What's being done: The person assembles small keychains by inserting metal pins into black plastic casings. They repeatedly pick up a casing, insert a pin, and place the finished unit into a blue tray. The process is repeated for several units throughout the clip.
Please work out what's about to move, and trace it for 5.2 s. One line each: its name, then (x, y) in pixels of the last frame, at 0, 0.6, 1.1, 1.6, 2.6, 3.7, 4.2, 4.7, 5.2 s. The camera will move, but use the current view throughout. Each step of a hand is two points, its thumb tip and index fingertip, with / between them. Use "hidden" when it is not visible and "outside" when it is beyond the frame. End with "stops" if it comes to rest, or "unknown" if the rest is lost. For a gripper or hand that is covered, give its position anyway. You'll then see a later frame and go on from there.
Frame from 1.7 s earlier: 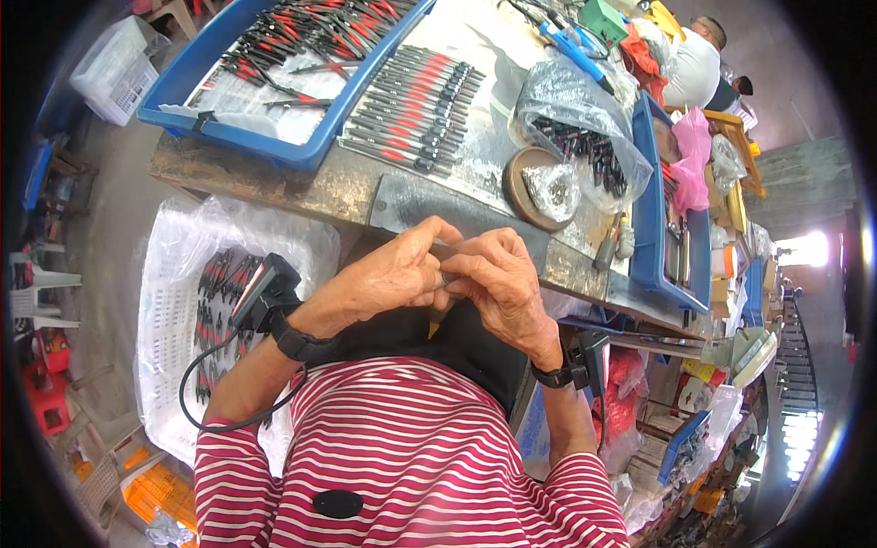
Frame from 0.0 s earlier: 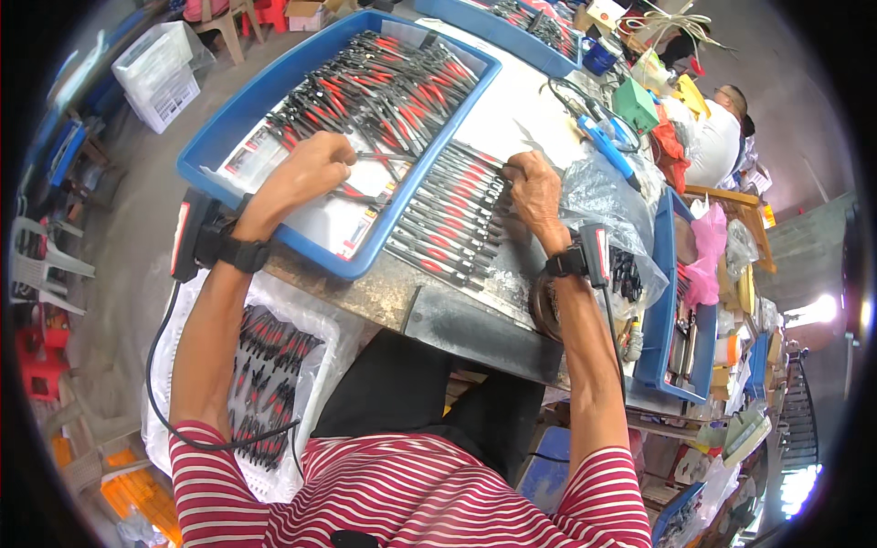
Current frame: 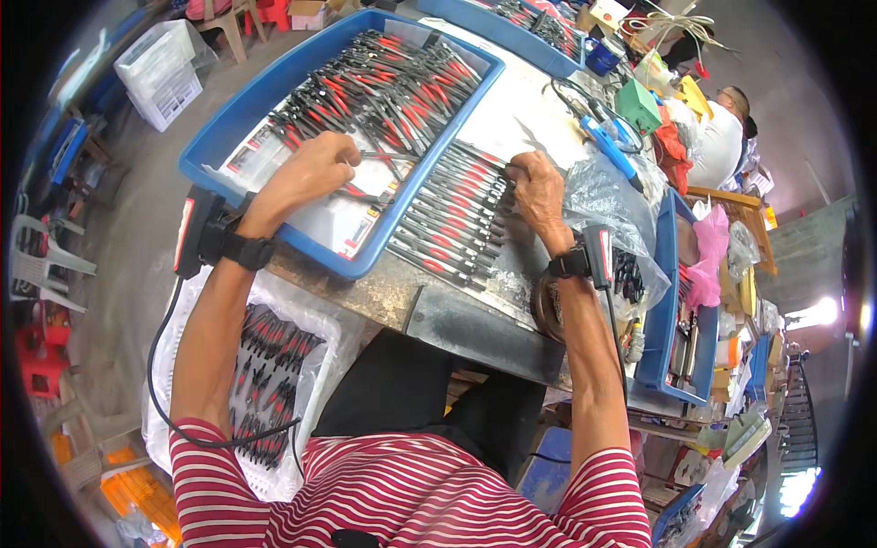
gray and red compass leg: (375, 156) (380, 154) (360, 156) (446, 195) (489, 379) (539, 417) (519, 417) (505, 412) (494, 414)
gray and red compass leg: hidden hidden hidden (663, 356) (651, 340) (574, 387) (508, 446) (510, 416) (488, 417)
left hand: (347, 172)/(351, 162) (344, 187)/(358, 178) (337, 170)/(335, 161) (430, 225)/(438, 207) (494, 385)/(487, 374) (550, 430)/(529, 407) (527, 425)/(511, 410) (512, 406)/(509, 396) (505, 395)/(502, 391)
right hand: (514, 168)/(515, 165) (554, 235)/(556, 227) (625, 330)/(628, 321) (673, 354)/(673, 348) (652, 343)/(657, 339) (584, 407)/(591, 413) (512, 455)/(525, 448) (504, 418)/(521, 390) (488, 414)/(507, 372)

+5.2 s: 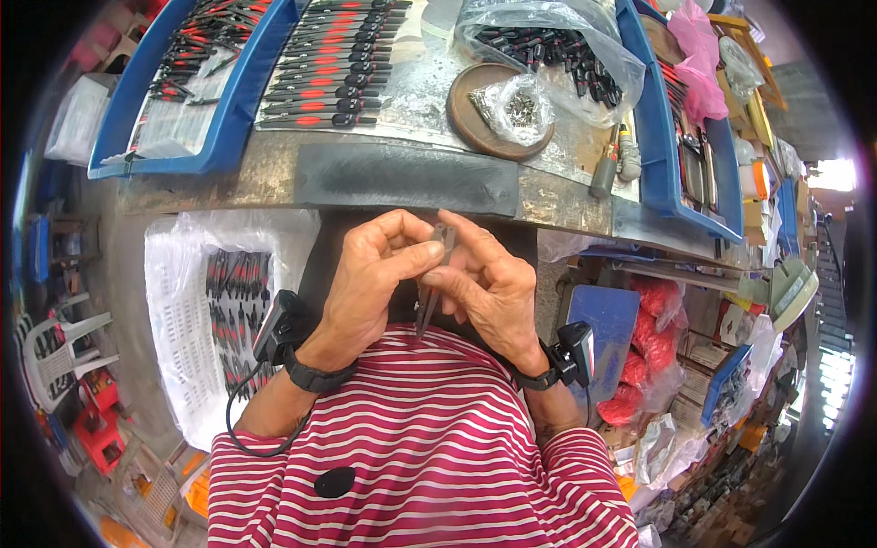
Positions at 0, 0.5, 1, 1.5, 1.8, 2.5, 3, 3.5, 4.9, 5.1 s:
gray and red compass leg: (429, 274) (426, 277) (422, 278) (416, 286) (421, 295) (466, 299) (470, 299) (473, 259) (444, 248) (444, 241)
gray and red compass leg: (436, 281) (433, 282) (429, 282) (424, 288) (430, 296) (473, 301) (477, 300) (479, 261) (446, 255) (446, 248)
left hand: (435, 244)/(433, 240) (435, 244)/(432, 242) (434, 244)/(431, 242) (431, 242)/(428, 244) (440, 259)/(435, 266) (477, 277)/(476, 279) (484, 278)/(483, 275) (478, 267)/(481, 252) (450, 264)/(451, 240) (446, 255)/(447, 236)
right hand: (427, 275)/(441, 215) (426, 271)/(435, 217) (419, 268)/(431, 217) (431, 261)/(428, 221) (454, 248)/(436, 232) (507, 240)/(483, 230) (511, 246)/(488, 235) (498, 247)/(487, 233) (474, 231)/(473, 250) (532, 160)/(527, 176)

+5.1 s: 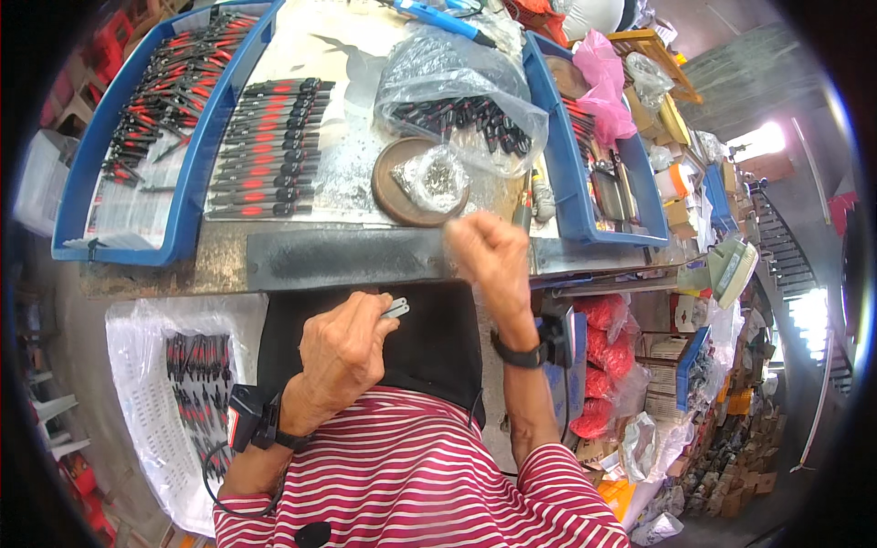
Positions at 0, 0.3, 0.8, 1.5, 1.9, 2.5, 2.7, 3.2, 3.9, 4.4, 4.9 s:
gray and red compass leg: (385, 310) (375, 307) (361, 302) (366, 306) (367, 309) (373, 314) (373, 314) (369, 315) (364, 326) (366, 342) (359, 358)
gray and red compass leg: (388, 315) (378, 313) (364, 308) (369, 311) (370, 314) (377, 318) (376, 319) (372, 320) (367, 329) (369, 344) (361, 361)
black plastic compass cap: hidden hidden (482, 135) (406, 288) (402, 297) (404, 304) (405, 305) (409, 294) (400, 312) (392, 330) (386, 353)
left hand: (389, 321)/(387, 305) (378, 319)/(374, 303) (367, 312)/(361, 297) (369, 313)/(365, 301) (374, 318)/(370, 304) (374, 325)/(373, 307) (373, 325)/(372, 306) (377, 325)/(370, 313) (376, 329)/(377, 322) (374, 346)/(376, 347) (369, 365)/(366, 352)
right hand: (452, 224)/(449, 239) (455, 132)/(455, 132) (480, 140)/(484, 130) (423, 269)/(420, 282) (422, 276)/(414, 292) (424, 289)/(415, 296) (423, 290)/(416, 295) (429, 287)/(422, 284) (413, 308)/(410, 298) (405, 324)/(403, 319) (390, 352)/(384, 342)

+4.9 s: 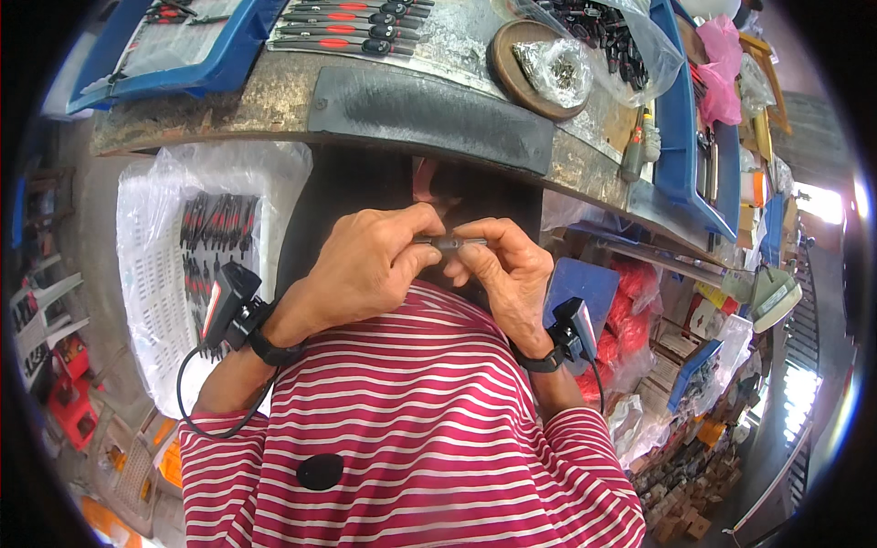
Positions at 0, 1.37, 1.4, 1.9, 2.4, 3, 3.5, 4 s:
gray and red compass leg: (423, 242) (391, 298) (391, 298) (419, 228) (457, 157) (445, 169) (441, 181) (448, 181)
gray and red compass leg: (425, 247) (392, 302) (392, 301) (420, 232) (458, 161) (445, 173) (441, 185) (449, 185)
black plastic compass cap: (458, 244) (442, 308) (442, 307) (483, 235) (523, 165) (506, 183) (500, 198) (507, 194)
left hand: (433, 254)/(434, 238) (424, 315)/(423, 305) (423, 314)/(423, 304) (458, 246)/(464, 229) (484, 171)/(507, 148) (479, 189)/(495, 167) (478, 206)/(488, 186) (489, 207)/(494, 186)
right hand: (462, 245)/(458, 231) (445, 313)/(443, 299) (445, 312)/(442, 299) (482, 245)/(481, 226) (517, 174)/(519, 151) (508, 191)/(507, 174) (503, 203)/(500, 192) (508, 199)/(510, 186)

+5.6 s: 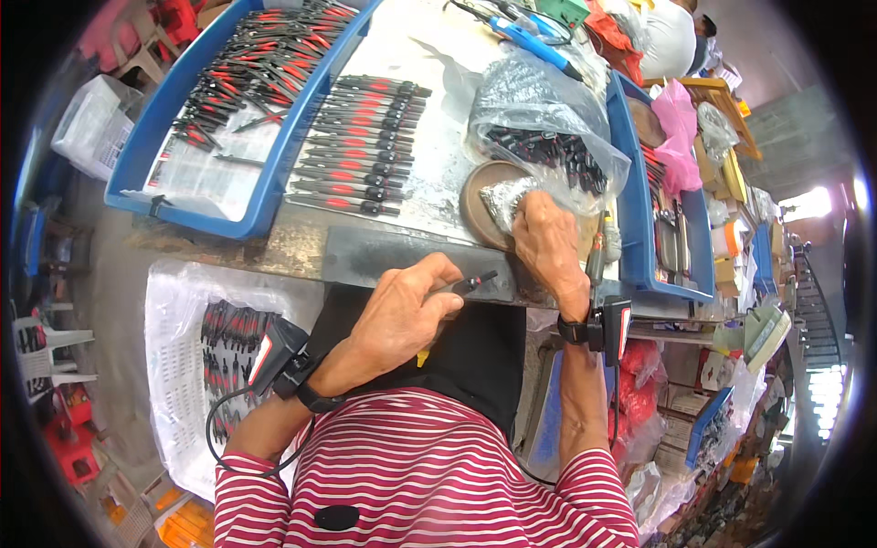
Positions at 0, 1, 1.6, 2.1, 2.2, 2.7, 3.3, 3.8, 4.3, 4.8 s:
gray and red compass leg: (438, 292) (447, 278) (448, 274) (447, 276) (446, 277) (454, 289) (457, 293) (450, 294) (440, 292) (434, 278)
gray and red compass leg: (441, 296) (449, 281) (450, 276) (449, 279) (449, 280) (458, 291) (461, 295) (453, 296) (444, 294) (438, 280)
black plastic compass cap: (470, 284) (468, 258) (472, 255) (469, 260) (468, 261) (478, 276) (486, 280) (481, 280) (471, 276) (459, 261)
small metal pin: hidden (530, 214) (483, 251) (478, 257) (476, 257) (483, 274) hidden hidden hidden hidden
left hand: (449, 300)/(453, 286) (461, 269)/(460, 260) (467, 268)/(463, 257) (460, 272)/(456, 266) (459, 273)/(455, 267) (467, 287)/(465, 275) (486, 287)/(480, 286) (473, 284)/(463, 289) (461, 283)/(454, 287) (455, 272)/(450, 271)
right hand: (522, 213)/(527, 212) (536, 211)/(530, 210) (491, 256)/(488, 251) (485, 261)/(489, 256) (484, 263)/(489, 260) (482, 276)/(487, 259) (494, 277)/(497, 274) (526, 222)/(524, 220) (523, 212)/(527, 217) (531, 212)/(533, 212)

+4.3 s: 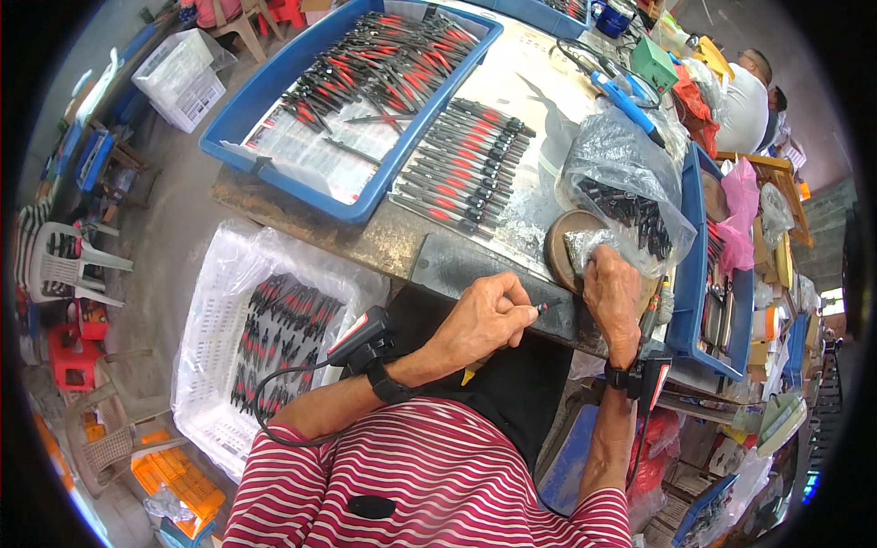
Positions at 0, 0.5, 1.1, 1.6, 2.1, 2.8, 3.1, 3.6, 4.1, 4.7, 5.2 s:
gray and red compass leg: (513, 316) (510, 302) (513, 299) (510, 297) (508, 301) (513, 315) (516, 331) (516, 346) (505, 353) stops
gray and red compass leg: (515, 319) (513, 305) (516, 302) (512, 300) (510, 303) (514, 318) (517, 333) (517, 350) (506, 357) stops
black plastic compass cap: (543, 308) (536, 292) (535, 287) (530, 285) (530, 292) (535, 306) (537, 322) (540, 335) (533, 341) stops
small metal fastener: hidden (599, 261) (540, 300) (541, 298) (539, 292) (537, 309) (539, 324) hidden hidden hidden hidden
left hand: (534, 312)/(525, 314) (530, 301)/(525, 299) (537, 297)/(528, 286) (527, 297)/(520, 286) (523, 302)/(519, 294) (522, 318)/(521, 311) (527, 334)/(524, 328) (542, 334)/(529, 340) (535, 332)/(518, 343) (535, 337)/(516, 345) (537, 340)/(513, 348)
right hand: (595, 262)/(597, 266) (602, 263)/(603, 263) (537, 313)/(540, 309) (545, 302)/(544, 300) (542, 297)/(546, 291) (538, 311)/(538, 293) (551, 323)/(539, 314) (553, 326)/(539, 326) (551, 325)/(534, 334) stops

